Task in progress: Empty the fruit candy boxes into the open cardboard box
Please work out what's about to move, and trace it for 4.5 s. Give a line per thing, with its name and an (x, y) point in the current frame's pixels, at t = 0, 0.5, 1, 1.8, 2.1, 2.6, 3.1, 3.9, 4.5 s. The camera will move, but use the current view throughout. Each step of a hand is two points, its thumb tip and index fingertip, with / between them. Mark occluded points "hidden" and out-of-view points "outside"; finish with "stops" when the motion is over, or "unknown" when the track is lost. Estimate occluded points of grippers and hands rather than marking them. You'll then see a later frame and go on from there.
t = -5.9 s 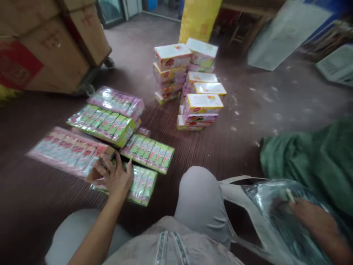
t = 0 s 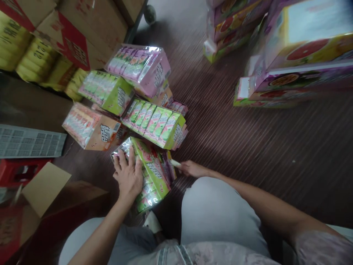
small white utility knife: (176, 163) (167, 170) (175, 164) (169, 176) (166, 182) (171, 120) (161, 112) (207, 105) (185, 122)
left hand: (137, 159)/(129, 149) (139, 160)/(130, 150) (139, 160)/(133, 149) (139, 161)/(134, 150) (139, 160)/(134, 150) (142, 161)/(138, 150) (143, 162)/(139, 149) (131, 157)/(126, 145) (158, 127)/(147, 118)
right hand: (174, 168)/(180, 176) (168, 176)/(177, 181) (176, 170)/(183, 177) unknown

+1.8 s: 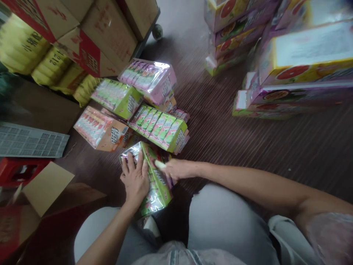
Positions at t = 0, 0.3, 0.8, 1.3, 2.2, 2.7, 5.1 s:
small white utility knife: (172, 178) (169, 183) (178, 124) (168, 118) (209, 113) (188, 128) (169, 120)
left hand: (145, 162)/(140, 151) (145, 161)/(140, 151) (147, 162)/(143, 151) (148, 163)/(145, 150) (138, 157)/(134, 146) (164, 131)/(153, 122) (165, 144)/(157, 129)

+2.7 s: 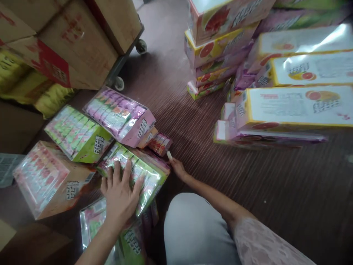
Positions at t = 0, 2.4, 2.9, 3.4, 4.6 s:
small white utility knife: (169, 156) (146, 159) (174, 158) (162, 132) (177, 154)
left hand: (139, 176)/(127, 163) (140, 193)/(131, 173) (117, 184)/(111, 165) (120, 110)/(118, 104) (141, 117)/(124, 103)
right hand: (169, 158)/(166, 164) (151, 162)/(155, 171) (179, 161)/(183, 171) (163, 138)/(163, 137) (178, 154)/(180, 159)

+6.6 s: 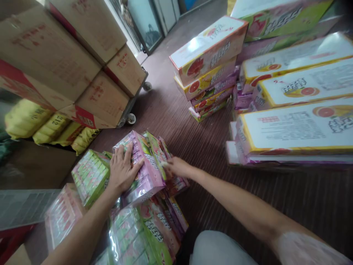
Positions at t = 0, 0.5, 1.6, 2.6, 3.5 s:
small white utility knife: (165, 164) (155, 135) hidden (212, 179) hidden
stack of candy boxes with purple top box: (139, 168) (139, 168) (139, 168) (170, 163) (166, 169)
left hand: (141, 159)/(130, 144) (140, 155)/(135, 142) (140, 153)/(136, 140) (173, 150)/(159, 136) (164, 152)/(150, 139)
right hand: (163, 163)/(167, 171) (157, 135)/(159, 144) unknown

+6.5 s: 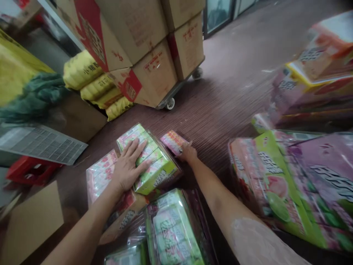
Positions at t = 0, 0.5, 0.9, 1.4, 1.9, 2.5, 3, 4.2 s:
small white utility knife: (190, 144) (197, 166) (252, 222) (137, 145) (188, 160) (172, 147) hidden hidden
pink and yellow grapefruit candy box: (175, 144) (187, 162) (201, 196) (108, 144) (130, 146) (134, 148) (135, 148) (132, 153)
left hand: (149, 159)/(145, 141) (148, 159)/(145, 141) (139, 155)/(137, 139) (110, 136)/(119, 129) (137, 139)/(135, 129) (130, 145)/(133, 128) (133, 145)/(135, 133) (131, 149)/(134, 138)
right hand: (175, 157)/(184, 143) (189, 174)/(197, 164) (226, 189)/(231, 202) (117, 160)/(137, 142) (185, 163)/(186, 163) (172, 150)/(174, 151) unknown

